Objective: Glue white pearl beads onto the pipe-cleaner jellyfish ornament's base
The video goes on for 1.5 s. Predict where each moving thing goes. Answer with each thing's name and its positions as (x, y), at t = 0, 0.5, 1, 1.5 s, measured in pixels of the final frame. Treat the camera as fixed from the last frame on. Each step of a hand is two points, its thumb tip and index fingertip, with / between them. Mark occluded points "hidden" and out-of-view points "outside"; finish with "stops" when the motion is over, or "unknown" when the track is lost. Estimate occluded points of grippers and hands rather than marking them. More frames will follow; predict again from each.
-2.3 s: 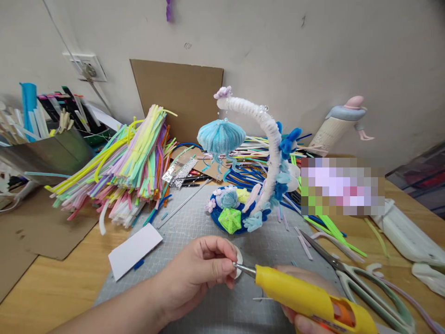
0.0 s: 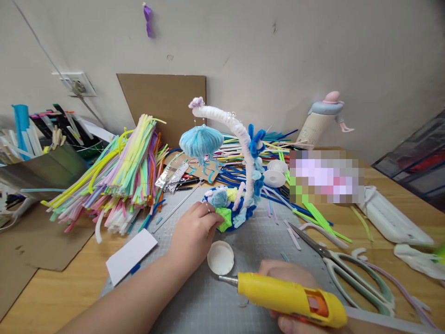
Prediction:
right hand: (286, 332)/(286, 325) (283, 326)/(286, 322) (281, 329)/(281, 321) (279, 323)/(280, 319)

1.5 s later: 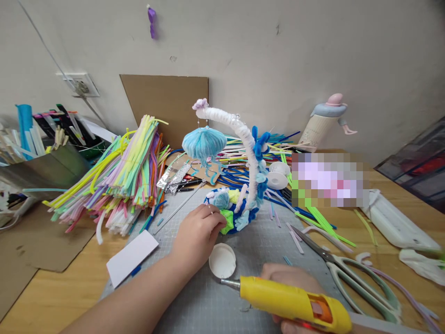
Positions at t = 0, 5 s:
left hand: (222, 222)/(226, 225) (205, 228)/(212, 227)

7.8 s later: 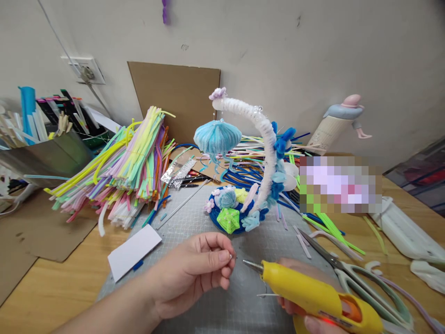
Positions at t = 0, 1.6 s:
right hand: (311, 319)/(286, 314) (281, 328)/(278, 308)

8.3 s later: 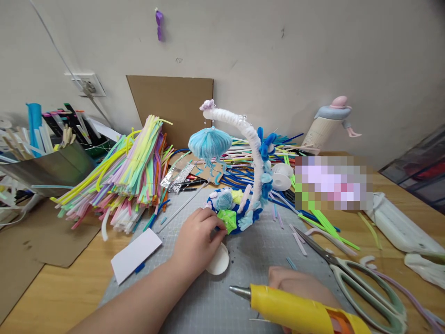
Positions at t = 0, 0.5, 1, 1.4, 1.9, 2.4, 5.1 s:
yellow hot glue gun: hidden hidden (272, 272) (266, 264) (266, 270) (297, 278) (298, 287)
left hand: (224, 229)/(224, 229) (222, 229)/(217, 215) (199, 232)/(203, 208) (197, 230)/(204, 205) (198, 224)/(206, 200) (212, 255)/(217, 253) (205, 262)/(208, 263)

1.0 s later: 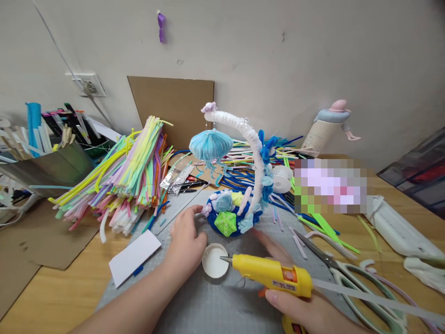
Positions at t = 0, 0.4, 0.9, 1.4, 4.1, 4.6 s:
yellow hot glue gun: (273, 276) (266, 267) (266, 273) (298, 282) (298, 292) (297, 283)
left hand: (199, 234)/(203, 209) (197, 231)/(204, 207) (198, 226)/(206, 201) (212, 258)/(217, 256) (204, 265)/(208, 265) (204, 274)/(207, 276)
right hand: (268, 290)/(246, 263) (261, 278)/(239, 247) (262, 290)/(241, 258) (285, 301)/(270, 298) (290, 316)/(277, 311) (290, 305)/(274, 291)

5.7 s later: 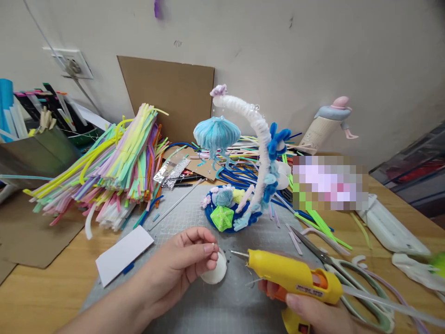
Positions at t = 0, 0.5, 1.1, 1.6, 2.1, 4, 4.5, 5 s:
yellow hot glue gun: (292, 276) (296, 287) (297, 292) (298, 295) (298, 295) hidden (297, 297) (297, 297)
white pearl bead: (215, 246) (220, 259) (222, 264) (223, 265) (223, 266) (223, 272) stops
left hand: (218, 247)/(213, 242) (224, 257)/(222, 260) (228, 266)/(224, 262) (228, 269)/(223, 261) (228, 272)/(222, 266) (230, 277)/(220, 273) stops
right hand: (289, 297)/(270, 286) (294, 312)/(270, 310) (295, 314)/(270, 314) (295, 327)/(273, 317) (294, 329)/(277, 322) unknown

